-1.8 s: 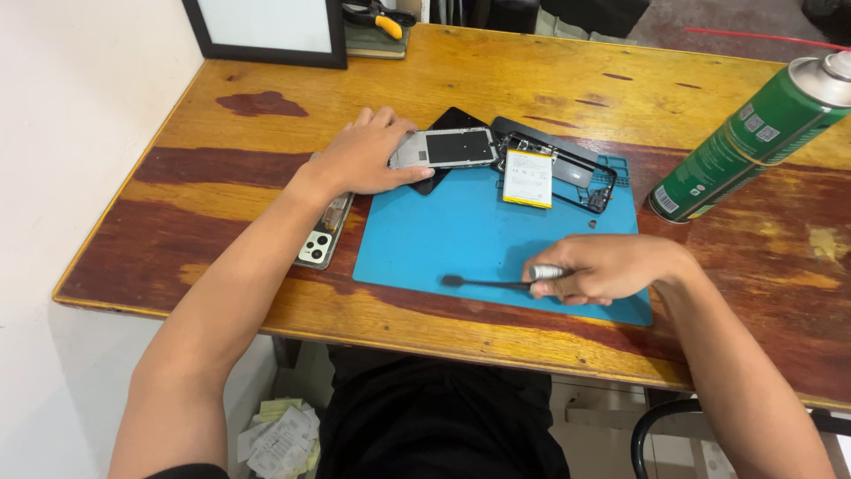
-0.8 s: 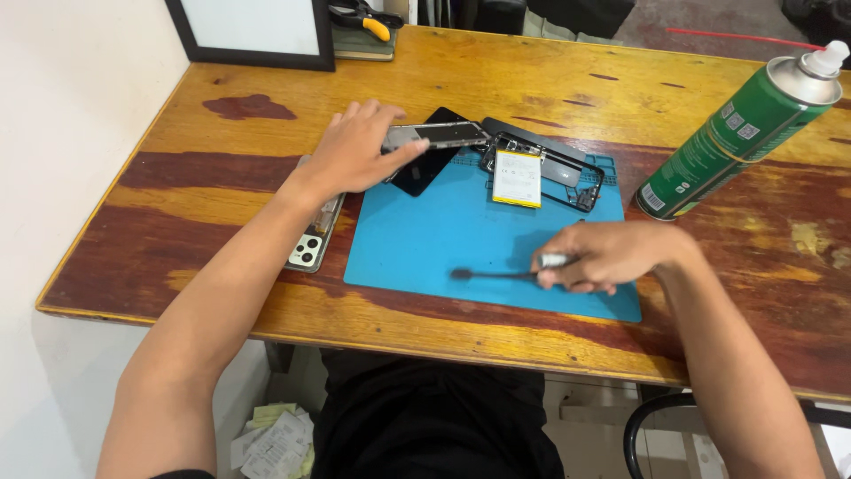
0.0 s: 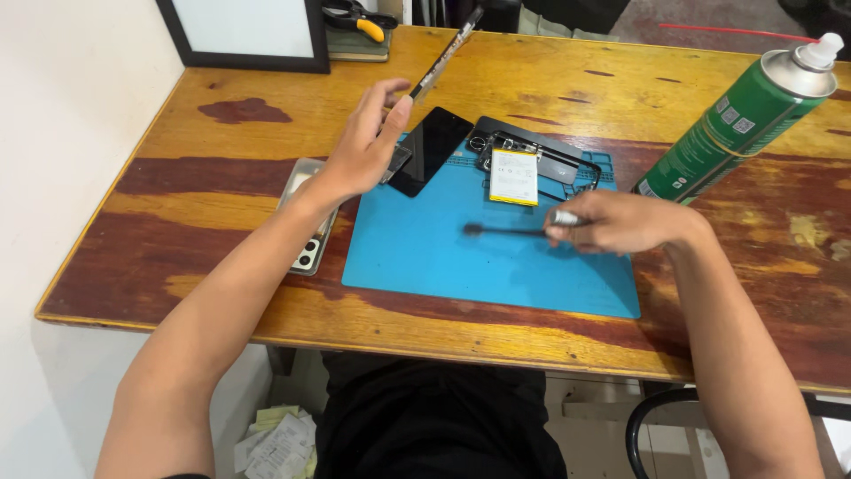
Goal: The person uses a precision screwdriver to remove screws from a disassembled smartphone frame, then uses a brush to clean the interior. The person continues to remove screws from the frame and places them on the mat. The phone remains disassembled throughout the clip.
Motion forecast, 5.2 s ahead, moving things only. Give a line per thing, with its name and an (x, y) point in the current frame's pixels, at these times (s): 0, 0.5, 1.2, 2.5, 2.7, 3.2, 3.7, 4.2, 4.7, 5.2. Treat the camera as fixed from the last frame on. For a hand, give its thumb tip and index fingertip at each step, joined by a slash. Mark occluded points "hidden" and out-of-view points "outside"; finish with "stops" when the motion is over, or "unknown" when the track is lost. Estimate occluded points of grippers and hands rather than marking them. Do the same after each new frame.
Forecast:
silver and black phone midframe: (443, 60) (431, 63) (426, 56) (377, 50) (377, 56) (393, 58) (402, 67) (400, 66) (411, 55) (460, 100)
black toothbrush: (543, 233) (526, 222) (539, 241) (528, 270) (519, 232) (508, 228) (497, 240) (495, 234) (537, 172) (537, 192)
silver precision screwdriver: (568, 218) (553, 216) (562, 228) (556, 247) (541, 221) (529, 221) (524, 229) (524, 223) (563, 175) (561, 188)
left hand: (404, 105)/(406, 85) (418, 111)/(366, 47) (400, 99)/(385, 62) (318, 63)/(396, 77) (318, 64)/(399, 79) (324, 63)/(409, 76) (394, 84)/(413, 99) (355, 74)/(417, 91) (412, 101)/(407, 63) (450, 170)/(434, 96)
right hand: (550, 238)/(560, 254) (535, 235)/(534, 245) (552, 245)/(570, 265) (538, 262)/(553, 280) (527, 237)/(536, 250) (518, 233)/(517, 238) (507, 240)/(505, 241) (514, 235)/(506, 224) (547, 187)/(555, 183) (541, 205)/(542, 202)

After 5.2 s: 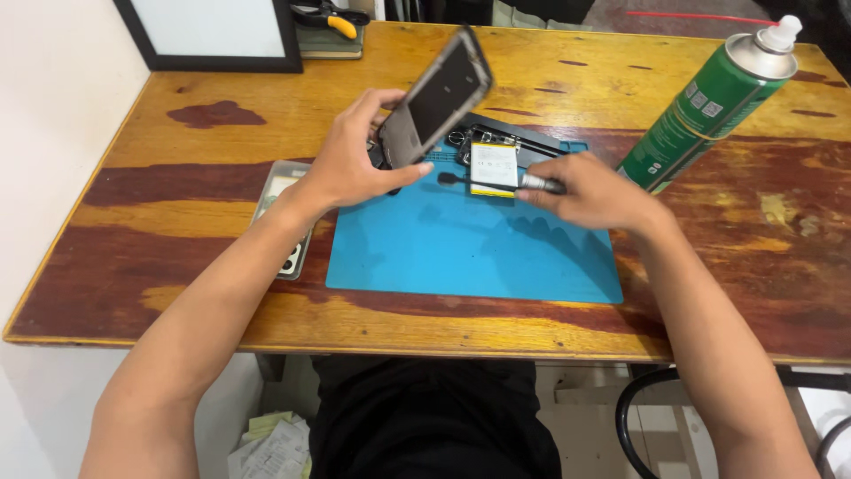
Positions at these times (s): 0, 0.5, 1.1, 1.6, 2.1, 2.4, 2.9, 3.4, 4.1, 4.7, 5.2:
silver and black phone midframe: (433, 98) (461, 229) (447, 250) (445, 251) (449, 252) (448, 253) (448, 248) (447, 249) (459, 252) (444, 252) (439, 258)
black toothbrush: (515, 189) (516, 202) (493, 201) (478, 192) (455, 181) stops
silver precision screwdriver: (539, 184) (532, 194) (567, 157) (510, 195) (529, 198) (494, 216) (477, 227) (471, 233) (507, 188) (503, 194) (496, 213)
left hand: (427, 171)/(407, 95) (424, 256)/(445, 194) (413, 290)/(434, 214) (408, 283)/(416, 218) (410, 265)/(403, 214) (401, 270)/(403, 212) (404, 260)/(417, 216) (402, 259)/(403, 210) (409, 252)/(413, 214) (418, 239)/(415, 220) (410, 248)/(403, 211)
right hand: (520, 201)/(520, 198) (532, 214)/(532, 194) (539, 157)/(521, 165) (506, 205)/(501, 190) (508, 179)/(493, 199) (461, 215)/(456, 219) (454, 232)/(442, 217) (451, 242)/(439, 226) (486, 180)/(485, 168) (480, 187)/(480, 176) (473, 212)/(464, 199)

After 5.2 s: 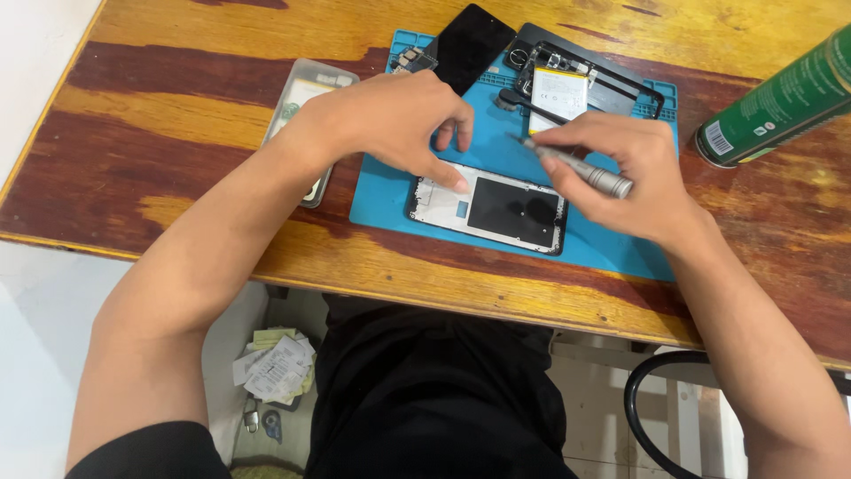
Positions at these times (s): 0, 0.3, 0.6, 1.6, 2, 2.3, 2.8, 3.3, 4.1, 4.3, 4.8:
silver precision screwdriver: (576, 165) (560, 186) (559, 188) (544, 188) (538, 189) (535, 190) (527, 189) (536, 191) (564, 183) (570, 182) (576, 185)
left hand: (456, 192)/(451, 145) (462, 204)/(451, 151) (461, 207)/(451, 153) (463, 207)/(476, 165) (464, 207)/(474, 150) (464, 206)/(472, 151) (462, 206)/(471, 151) (464, 208)/(469, 152) (466, 208)/(477, 161) (464, 209)/(484, 169) (464, 208)/(486, 171)
right hand: (546, 161)/(538, 141) (536, 191)/(518, 173) (533, 193)/(516, 174) (518, 195)/(504, 177) (515, 196)/(502, 177) (514, 197)/(502, 178) (504, 200)/(489, 179) (505, 200)/(493, 182) (536, 186)/(522, 186) (540, 189)/(525, 188) (549, 189)/(536, 188)

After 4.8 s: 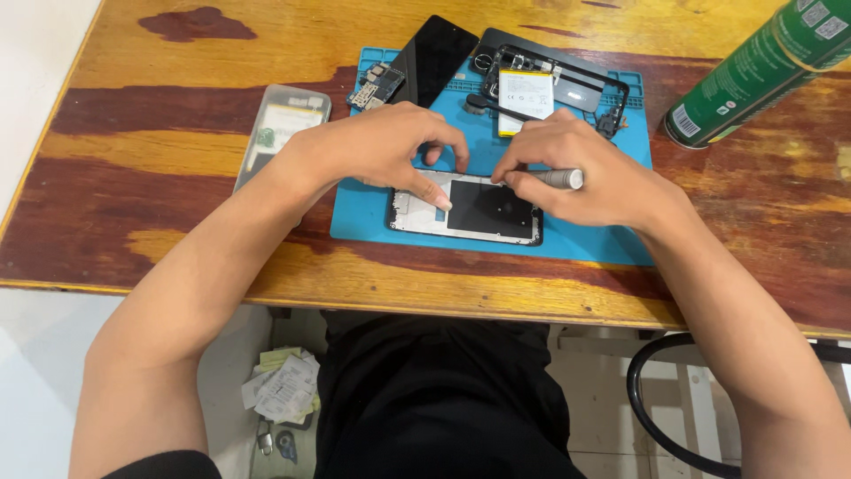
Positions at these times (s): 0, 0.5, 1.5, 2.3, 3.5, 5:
silver precision screwdriver: (544, 178) (564, 170) (572, 162) (575, 162) (546, 173) (598, 164)
left hand: (440, 211)/(459, 173) (441, 212)/(459, 174) (442, 213)/(459, 175) (441, 213)/(459, 174) (438, 211)/(456, 171) (458, 217)/(470, 162)
right hand: (519, 185)/(507, 185) (532, 176)/(520, 177) (546, 174)/(532, 174) (543, 172)/(526, 174) (520, 187)/(500, 181) (563, 183)/(553, 187)

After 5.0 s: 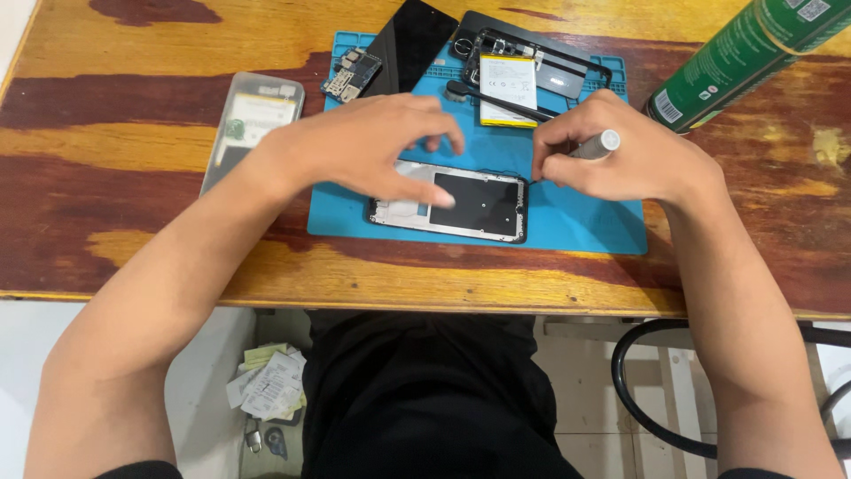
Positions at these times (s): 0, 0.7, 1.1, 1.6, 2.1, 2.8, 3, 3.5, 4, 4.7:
silver and black phone midframe: (448, 202) (451, 219) (435, 225) (431, 221) (434, 222) stops
silver precision screwdriver: (585, 152) (570, 138) (551, 146) (497, 167) (489, 169) (492, 163) (487, 160) (498, 156) (483, 161) (503, 163)
left hand: (442, 209)/(453, 151) (482, 248)/(486, 148) (486, 221)/(428, 128) (424, 208)/(385, 115) (427, 213)/(395, 96) (429, 213)/(425, 140) (427, 211)/(427, 137) (427, 213)/(429, 139) (427, 212)/(429, 135) (428, 213)/(426, 145)
right hand: (549, 171)/(540, 176) (543, 143)/(526, 127) (525, 153)/(509, 130) (471, 171)/(458, 146) (465, 177)/(452, 152) (468, 174)/(451, 151) (465, 171)/(449, 151) (472, 173)/(455, 151) (459, 176)/(443, 156) (474, 174)/(462, 158)

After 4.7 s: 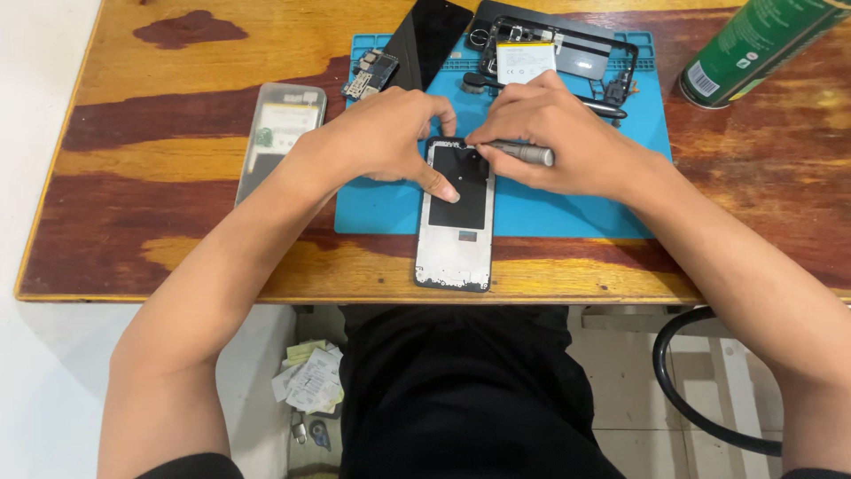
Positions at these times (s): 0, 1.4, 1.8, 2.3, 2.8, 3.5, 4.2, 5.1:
silver precision screwdriver: (515, 150) (530, 141) (551, 137) (551, 140) (551, 146) (563, 127) (530, 137) (475, 171)
left hand: (444, 204)/(439, 138) (448, 205)/(440, 137) (449, 205)/(441, 135) (449, 204)/(441, 135) (448, 204)/(472, 133) (451, 202)/(466, 130) (429, 213)/(387, 135) (426, 206)/(371, 139)
right hand: (486, 163)/(474, 148) (502, 154)/(482, 136) (525, 148)/(502, 134) (525, 152)/(504, 138) (520, 148)/(516, 144) (523, 124)/(516, 120) (487, 137)/(481, 125) (446, 177)/(433, 160)

